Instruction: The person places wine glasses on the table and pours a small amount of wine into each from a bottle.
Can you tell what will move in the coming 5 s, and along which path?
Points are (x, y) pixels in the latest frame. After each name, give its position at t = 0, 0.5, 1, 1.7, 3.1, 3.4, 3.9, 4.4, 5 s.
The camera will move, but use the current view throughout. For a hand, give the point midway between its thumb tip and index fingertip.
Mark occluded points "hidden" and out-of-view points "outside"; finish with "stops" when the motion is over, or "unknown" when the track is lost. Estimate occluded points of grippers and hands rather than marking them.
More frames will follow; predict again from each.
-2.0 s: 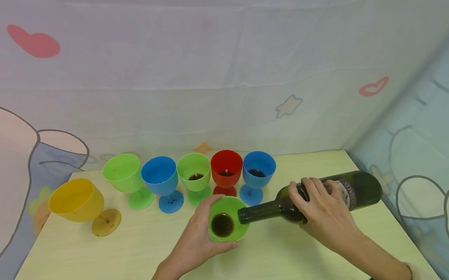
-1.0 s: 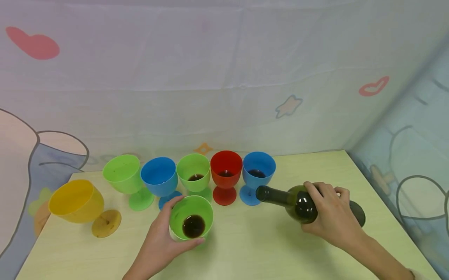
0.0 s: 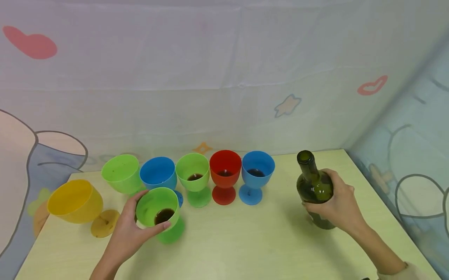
dark green wine bottle: (316, 191) (319, 188) (323, 190) (334, 193) stops
left hand: (161, 199) (159, 197) (157, 196) (155, 196) (126, 167) (127, 164) (126, 164) (122, 164) (117, 167)
right hand: (305, 184) (310, 179) (315, 180) (329, 184) stops

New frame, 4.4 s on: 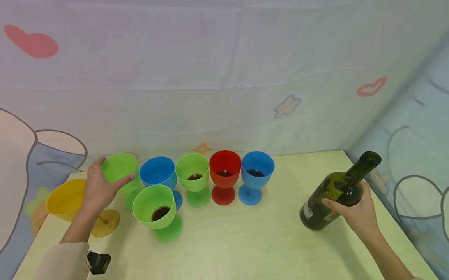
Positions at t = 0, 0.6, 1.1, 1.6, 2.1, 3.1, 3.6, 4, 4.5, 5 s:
dark green wine bottle: (336, 194) (336, 194) (336, 194) (328, 194) (321, 196) (299, 203) (300, 208) (303, 206) (310, 200) (314, 195)
green plastic goblet: (123, 177) (118, 181) (108, 204) (106, 222) (148, 234) (202, 219) (214, 214) (218, 216) (219, 216) (222, 218)
left hand: (122, 163) (117, 166) (106, 189) (103, 207) (147, 216) (204, 209) (217, 206) (220, 208) (221, 208) (224, 211)
right hand: (329, 186) (329, 186) (329, 186) (320, 187) (312, 188) (291, 198) (283, 204) (284, 204) (284, 198) (286, 194)

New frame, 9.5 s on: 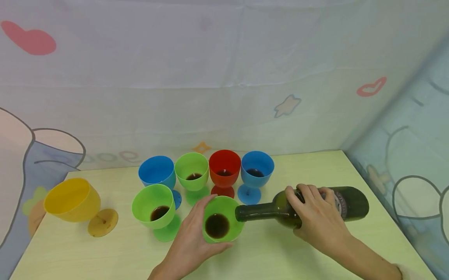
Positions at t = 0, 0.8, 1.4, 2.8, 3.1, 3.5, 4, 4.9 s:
dark green wine bottle: (307, 206) (309, 196) (323, 193) (328, 192) (329, 192) (329, 192) (330, 192) (336, 194)
green plastic goblet: (222, 221) (202, 228) (166, 250) (109, 205) (113, 195) (120, 188) (123, 184) (124, 183)
left hand: (224, 212) (205, 217) (168, 235) (104, 190) (111, 181) (119, 173) (124, 171) (124, 168)
right hand: (287, 203) (301, 192) (314, 183) (321, 182) (321, 182) unknown

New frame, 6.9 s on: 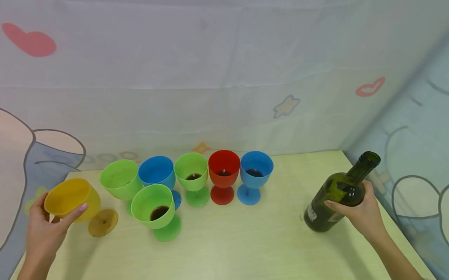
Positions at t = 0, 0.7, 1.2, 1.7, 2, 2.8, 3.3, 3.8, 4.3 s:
dark green wine bottle: (338, 195) (338, 195) (332, 195) (327, 196) (324, 197) (317, 199) (309, 202) (304, 208) (308, 206)
yellow plastic goblet: (79, 205) (77, 207) (72, 218) (84, 232) (100, 235) (137, 238) (175, 232) (203, 224) (215, 224)
left hand: (77, 194) (78, 195) (70, 203) (88, 212) (104, 216) (139, 220) (177, 216) (205, 213) (218, 215)
right hand: (332, 187) (332, 186) (326, 186) (320, 187) (315, 189) (308, 194) (299, 197) (291, 203) (284, 204)

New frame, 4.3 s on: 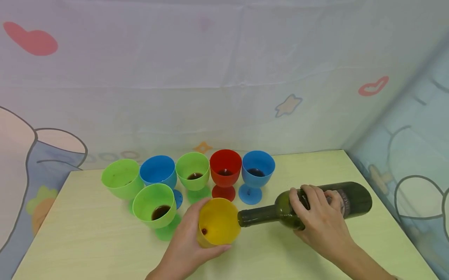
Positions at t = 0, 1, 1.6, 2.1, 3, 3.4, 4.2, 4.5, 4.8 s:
dark green wine bottle: (310, 206) (319, 194) (324, 189) (325, 187) (325, 187) (324, 188) (312, 201) (310, 205) (310, 206)
yellow plastic goblet: (217, 224) (223, 226) (225, 226) (226, 226) (226, 226) (226, 226) (225, 226) (220, 226) (211, 228)
left hand: (220, 215) (228, 216) (230, 216) (230, 216) (229, 216) (229, 216) (227, 215) (222, 215) (213, 215)
right hand: (286, 204) (287, 190) (290, 188) (292, 186) (291, 187) (292, 187) (288, 198) (290, 202) (293, 201)

